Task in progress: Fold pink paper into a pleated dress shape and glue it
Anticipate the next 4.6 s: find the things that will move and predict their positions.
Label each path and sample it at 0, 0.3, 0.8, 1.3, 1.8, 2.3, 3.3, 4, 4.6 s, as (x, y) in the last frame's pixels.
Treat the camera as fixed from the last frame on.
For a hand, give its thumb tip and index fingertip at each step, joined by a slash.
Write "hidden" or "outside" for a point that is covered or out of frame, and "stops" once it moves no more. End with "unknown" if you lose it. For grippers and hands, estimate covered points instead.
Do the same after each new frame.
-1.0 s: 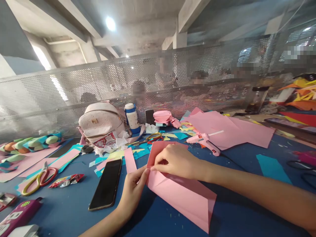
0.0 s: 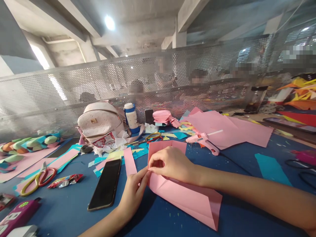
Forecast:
creased pink paper sheet: (181, 189) (181, 191) (183, 197) (181, 196) (181, 192) (182, 193) (186, 188) (186, 193) (184, 193)
left hand: (151, 172)/(154, 180) (151, 174)/(153, 183) (152, 174)/(157, 177) (150, 172)/(158, 172) (150, 173)/(158, 172) (151, 174)/(157, 184) (150, 173)/(159, 174) (151, 175)/(158, 186) (151, 173)/(151, 189)
right hand: (153, 168)/(151, 170) (151, 168)/(153, 169) (152, 167)/(152, 168) (147, 167)/(152, 167) (147, 162)/(153, 165) (148, 166)/(155, 166) (152, 162)/(157, 162) (149, 168)/(155, 168) (147, 171)/(152, 169)

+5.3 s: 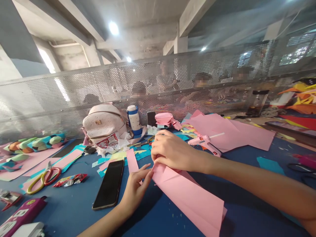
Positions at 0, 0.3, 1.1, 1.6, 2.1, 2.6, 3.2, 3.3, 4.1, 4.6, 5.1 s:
creased pink paper sheet: (186, 191) (188, 189) (191, 187) (186, 197) (183, 191) (185, 197) (186, 193) (186, 193) (183, 186) (184, 192) (190, 197)
left hand: (153, 172)/(157, 182) (148, 172)/(154, 166) (161, 190)/(162, 172) (156, 176)/(152, 192) (152, 170)/(154, 171) (156, 172)/(157, 172) (159, 173)/(165, 173) (159, 173)/(165, 173) (158, 169)/(161, 167) (156, 169)/(161, 168) (160, 173)/(155, 185)
right hand: (155, 159)/(159, 162) (155, 156)/(160, 159) (156, 165)/(160, 166) (151, 174)/(154, 174) (183, 162)/(175, 166) (163, 175)/(169, 185) (161, 173)/(171, 186) (161, 174)/(171, 186) (164, 167)/(168, 178) (165, 170)/(164, 167) (165, 166)/(165, 154)

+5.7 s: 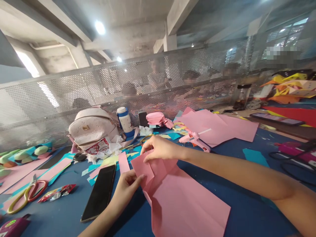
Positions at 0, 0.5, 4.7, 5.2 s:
creased pink paper sheet: (178, 196) (177, 195) (150, 183) (155, 176)
right hand: (145, 162)/(143, 159) (143, 158)/(141, 155) (167, 171)/(167, 167) (171, 179)/(177, 178)

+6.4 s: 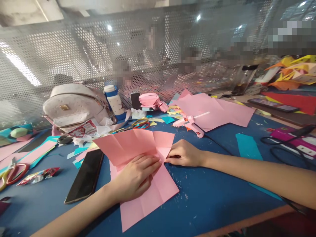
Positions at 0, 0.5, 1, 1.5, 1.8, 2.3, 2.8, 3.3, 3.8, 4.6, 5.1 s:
creased pink paper sheet: (144, 176) (144, 175) (143, 173) (145, 171) (146, 171) (145, 165) (143, 170) (141, 170) (143, 167) (143, 166) (146, 168)
left hand: (148, 175)/(166, 163) (149, 176)/(164, 165) (148, 175)/(159, 167) (147, 177)/(151, 177) (148, 180)/(150, 182) (152, 178)/(160, 169) (148, 183)/(160, 160) (150, 179)/(160, 161) (148, 184)/(164, 166) (149, 189)/(164, 173) (153, 188)/(161, 176)
right hand: (165, 162)/(166, 163) (168, 173)/(162, 167) (165, 173)/(166, 167) (166, 171)/(166, 169) (167, 171)/(170, 170) (167, 170)/(172, 171) (167, 173)/(170, 171) (167, 173)/(171, 171) (167, 174)/(171, 172) (165, 167)/(165, 165) (161, 170)/(161, 168)

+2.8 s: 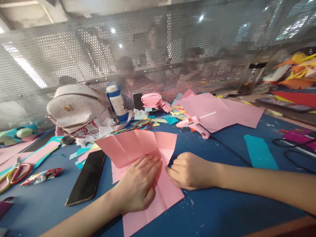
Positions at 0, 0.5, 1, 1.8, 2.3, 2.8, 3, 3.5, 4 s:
left hand: (151, 186)/(164, 163) (153, 183)/(164, 163) (151, 187)/(168, 169) (152, 193)/(168, 177) (157, 192)/(164, 180) (152, 197)/(155, 194) (152, 191)/(155, 188) (154, 189)/(156, 187) (154, 189)/(159, 185)
right hand: (171, 176)/(175, 174) (171, 176)/(175, 174) (171, 178)/(175, 175) (169, 170)/(168, 168) (164, 173)/(165, 171) (166, 165)/(160, 166) (166, 177)/(167, 176) (171, 172)/(173, 174) (173, 166)/(180, 168)

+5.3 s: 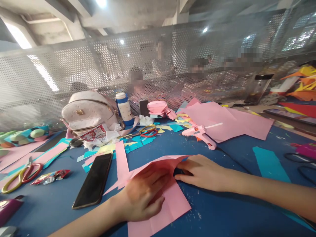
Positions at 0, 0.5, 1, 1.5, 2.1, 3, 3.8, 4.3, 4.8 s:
creased pink paper sheet: (159, 187) (153, 176) (153, 176) (151, 176) (151, 179) (150, 178) (153, 176) (151, 177) (151, 178)
left hand: (161, 200)/(174, 178) (161, 200)/(174, 177) (161, 200)/(174, 177) (162, 201)/(171, 179) (165, 200)/(169, 174) (163, 198)/(171, 176) (162, 199)/(169, 198) (164, 213)/(169, 205) (131, 151)/(133, 130)
right hand: (177, 176)/(174, 171) (173, 164)/(182, 170) (173, 163)/(176, 168) (171, 166)/(176, 171) (170, 167)/(176, 172) (171, 168)/(182, 173) (171, 168)/(186, 177) (171, 170)/(188, 177) (172, 168)/(185, 174)

